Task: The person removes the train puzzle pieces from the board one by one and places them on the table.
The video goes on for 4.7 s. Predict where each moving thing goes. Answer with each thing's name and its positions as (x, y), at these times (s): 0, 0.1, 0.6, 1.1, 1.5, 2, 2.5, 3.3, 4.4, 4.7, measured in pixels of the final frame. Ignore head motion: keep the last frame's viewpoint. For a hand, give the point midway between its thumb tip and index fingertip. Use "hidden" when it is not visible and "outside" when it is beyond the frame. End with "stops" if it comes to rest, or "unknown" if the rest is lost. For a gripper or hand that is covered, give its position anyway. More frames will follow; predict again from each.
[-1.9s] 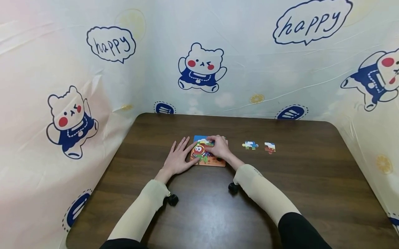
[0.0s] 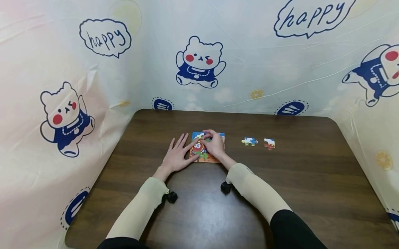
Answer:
sky and green hill corner puzzle piece: (199, 136) (199, 136) (204, 133) (223, 135) (232, 138) (235, 139) (235, 139) (234, 141) hidden hidden
right hand: (195, 135) (195, 135) (201, 133) (220, 134) (230, 137) (232, 138) (233, 138) (230, 140) (213, 144) (212, 144)

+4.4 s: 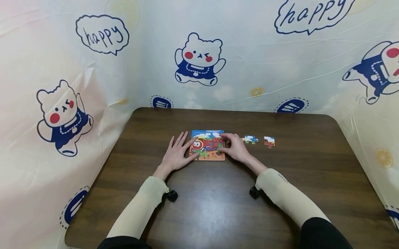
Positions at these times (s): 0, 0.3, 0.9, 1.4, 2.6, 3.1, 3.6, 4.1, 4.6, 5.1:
red and green edge puzzle piece: (218, 145) (218, 145) (217, 145) (217, 144) (222, 142) (224, 140) (239, 141) (254, 146) (267, 152) (269, 154)
right hand: (213, 142) (211, 143) (210, 144) (210, 144) (220, 136) (223, 138) (235, 140) (253, 145) (266, 151) (268, 154)

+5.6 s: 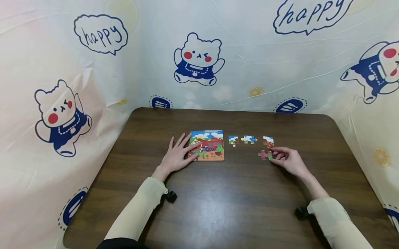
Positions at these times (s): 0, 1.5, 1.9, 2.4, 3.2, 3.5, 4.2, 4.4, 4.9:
right hand: (266, 155) (217, 143) (204, 143) (201, 144) (201, 146) stops

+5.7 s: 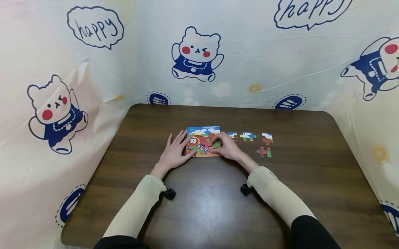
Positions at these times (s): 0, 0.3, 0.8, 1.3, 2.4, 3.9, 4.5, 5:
red and purple train body puzzle piece: (204, 145) (204, 144) (204, 144) (207, 142) (237, 142) (248, 150) stops
right hand: (205, 147) (202, 144) (199, 147) (203, 141) (233, 138) (240, 143) (213, 139) (191, 142)

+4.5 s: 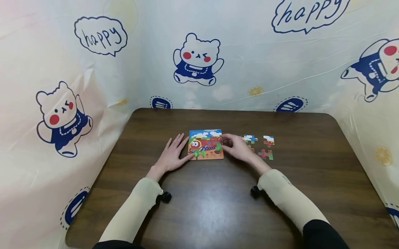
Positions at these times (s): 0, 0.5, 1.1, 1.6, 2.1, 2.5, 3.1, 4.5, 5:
train face puzzle piece: (196, 145) (196, 145) (196, 144) (195, 144) (195, 144) (197, 145) (214, 144) (234, 157) hidden
right hand: (214, 142) (192, 144) (194, 142) (192, 144) (191, 144) (193, 142) (211, 144) (229, 157) (210, 150)

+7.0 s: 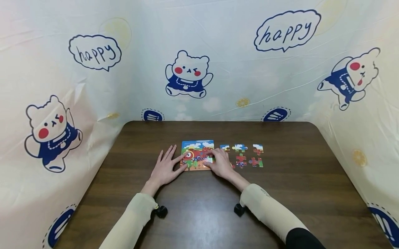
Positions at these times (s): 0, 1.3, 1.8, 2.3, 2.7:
right hand: (198, 159) (203, 158) stops

